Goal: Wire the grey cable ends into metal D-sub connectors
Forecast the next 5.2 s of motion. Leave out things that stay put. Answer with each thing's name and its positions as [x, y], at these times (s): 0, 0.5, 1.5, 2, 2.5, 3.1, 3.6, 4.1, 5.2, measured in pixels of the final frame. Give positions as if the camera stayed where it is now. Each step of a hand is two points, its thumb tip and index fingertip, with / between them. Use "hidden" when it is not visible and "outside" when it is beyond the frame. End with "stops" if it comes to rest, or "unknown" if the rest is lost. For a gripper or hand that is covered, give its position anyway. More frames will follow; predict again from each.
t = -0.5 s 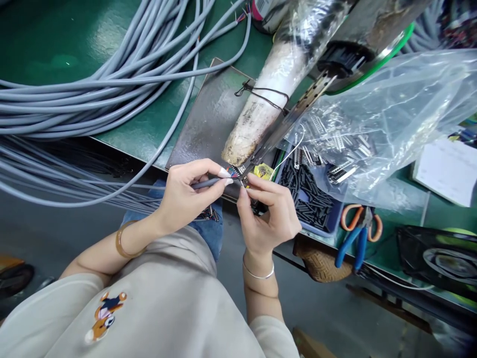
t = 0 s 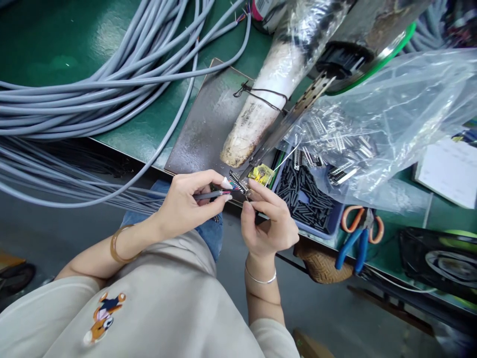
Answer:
grey cable: [210, 195] [205, 204] [185, 222] hidden hidden hidden hidden hidden hidden
metal D-sub connector: [239, 184] [237, 206] [201, 222] hidden hidden hidden hidden hidden hidden
grey cable: [160, 151] [160, 151] [160, 151] [139, 160] [101, 177] [194, 240] [211, 205] [216, 202] [217, 200]
thin silver solder wire: [287, 158] [282, 170] [289, 208] [309, 229] hidden hidden [282, 186] [275, 187] [275, 178]
left hand: [228, 196]/[228, 192] [226, 207]/[221, 202] [213, 227]/[210, 222] unknown
right hand: [241, 199]/[245, 203] [244, 203]/[250, 206] [280, 238]/[281, 249] [315, 338]/[296, 302] [302, 261]/[293, 226] [224, 239]/[223, 242] [244, 208]/[239, 207] [234, 213]/[231, 219] [236, 203]/[231, 208]

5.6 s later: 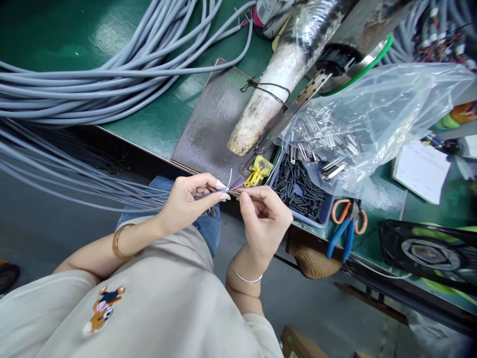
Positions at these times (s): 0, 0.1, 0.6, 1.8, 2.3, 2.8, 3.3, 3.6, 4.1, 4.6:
left hand: [236, 202]/[225, 193] [235, 201]/[225, 194] [226, 198]/[229, 174] [233, 206]/[232, 198] [230, 195]/[228, 194] [228, 195]/[230, 194] [227, 197]/[229, 196] stops
right hand: [241, 192]/[235, 196] [241, 192]/[235, 194] [264, 193]/[264, 182] [240, 196]/[237, 200] [250, 199]/[249, 199] [240, 194]/[238, 194] [238, 194]/[236, 194] stops

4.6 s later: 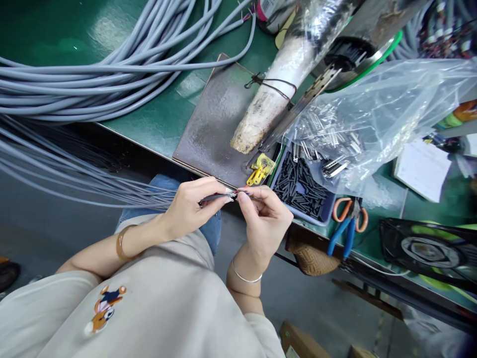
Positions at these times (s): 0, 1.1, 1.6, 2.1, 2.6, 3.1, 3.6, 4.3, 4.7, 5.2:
grey cable: [215, 197] [213, 191] [230, 241] [190, 173] [218, 181] [220, 184] [222, 179] stops
metal D-sub connector: hidden hidden hidden hidden [307, 208] [265, 185] [250, 176] [253, 172] [251, 173] [250, 170]
thin silver solder wire: hidden [283, 175] hidden hidden hidden hidden [285, 155] stops
left hand: [229, 198]/[231, 198] [232, 198]/[221, 193] [239, 244]/[239, 257] [211, 171]/[198, 172] [241, 187]/[228, 182] [249, 193]/[230, 183] [242, 180]/[231, 179] [243, 175]/[234, 174] [242, 176]/[233, 175] [239, 174]/[232, 177]
right hand: [238, 192]/[237, 192] [260, 225]/[249, 214] [316, 179]/[316, 185] [300, 146]/[301, 153] [328, 206]/[337, 220] [270, 191]/[274, 197] [249, 187]/[252, 194] [249, 182]/[253, 189] [249, 183]/[252, 191] [246, 180]/[250, 186]

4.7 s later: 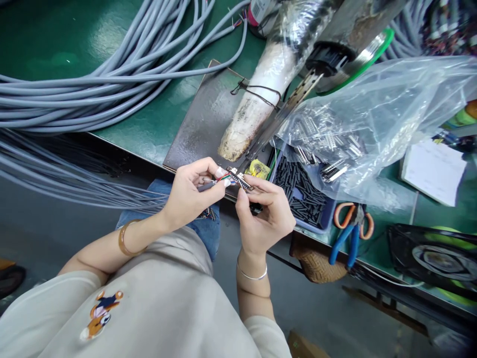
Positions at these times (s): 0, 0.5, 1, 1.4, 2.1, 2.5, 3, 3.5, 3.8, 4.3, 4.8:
thin silver solder wire: [274, 162] [273, 161] [273, 159] [274, 160] [272, 157] [270, 156] [270, 154] [271, 156] [295, 187] [272, 159] [269, 154]
left hand: [230, 183]/[221, 182] [228, 181]/[220, 184] [230, 183]/[219, 183] [230, 184]/[220, 185] [228, 182]/[220, 184] [226, 179]/[220, 183] [226, 177]/[222, 182] [236, 189]/[225, 186] [230, 194]/[220, 185] [227, 180]/[220, 182] [231, 178]/[221, 180]
right hand: [238, 190]/[241, 198] [236, 187]/[239, 194] [232, 191]/[235, 198] [237, 189]/[241, 196] [233, 187]/[237, 197] [232, 185]/[237, 193] [232, 183]/[236, 189] [241, 189]/[243, 194] [296, 217]/[340, 216] [237, 191]/[239, 195] [234, 190]/[237, 192]

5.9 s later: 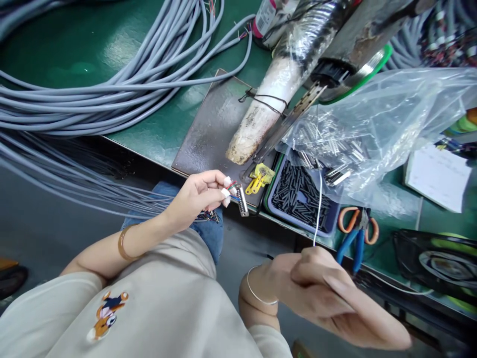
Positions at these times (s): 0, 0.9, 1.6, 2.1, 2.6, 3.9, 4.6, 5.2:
grey cable: [218, 190] [215, 196] [211, 199] [203, 201] [217, 189] [220, 185] stops
metal D-sub connector: [242, 200] [237, 197] [241, 204] [230, 202] [238, 183] [241, 179] stops
thin silver solder wire: [320, 204] [277, 171] [289, 185] [277, 184] [279, 173] [281, 166] [284, 164] [279, 162]
left hand: [232, 196]/[229, 191] [235, 203]/[230, 195] [223, 200]/[216, 196] [211, 201]/[207, 199] [239, 193]/[226, 189] [241, 186]/[231, 185] [238, 183]/[228, 184] [237, 183]/[230, 184]
right hand: [314, 274]/[299, 247] [239, 201]/[236, 199] [281, 230]/[308, 222] [234, 219]/[235, 226] [243, 198]/[245, 201] [248, 191]/[249, 195] [240, 192]/[243, 196] [242, 189]/[244, 194]

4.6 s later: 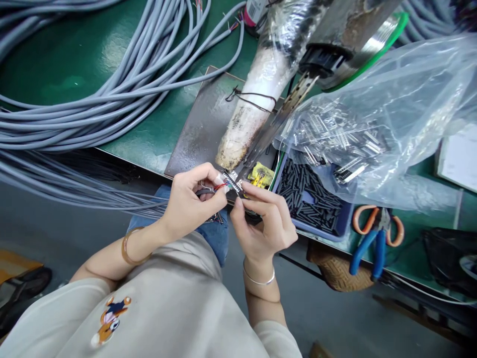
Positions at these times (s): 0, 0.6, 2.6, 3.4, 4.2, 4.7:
grey cable: [209, 191] [208, 189] [190, 210] [202, 202] [197, 207] [203, 201]
metal D-sub connector: [233, 183] [234, 182] [216, 206] [226, 200] [225, 199] [228, 194]
thin silver solder wire: [279, 166] [273, 164] [275, 188] [278, 194] [269, 180] [268, 177]
left hand: [230, 189]/[219, 191] [229, 189]/[220, 191] [192, 212]/[194, 211] [228, 215]/[216, 201] [207, 209]/[203, 206] [222, 211]/[213, 205]
right hand: [234, 197]/[236, 202] [236, 194]/[237, 200] [234, 227]/[236, 233] [257, 225]/[258, 228] [229, 213]/[230, 219] [233, 210]/[236, 213]

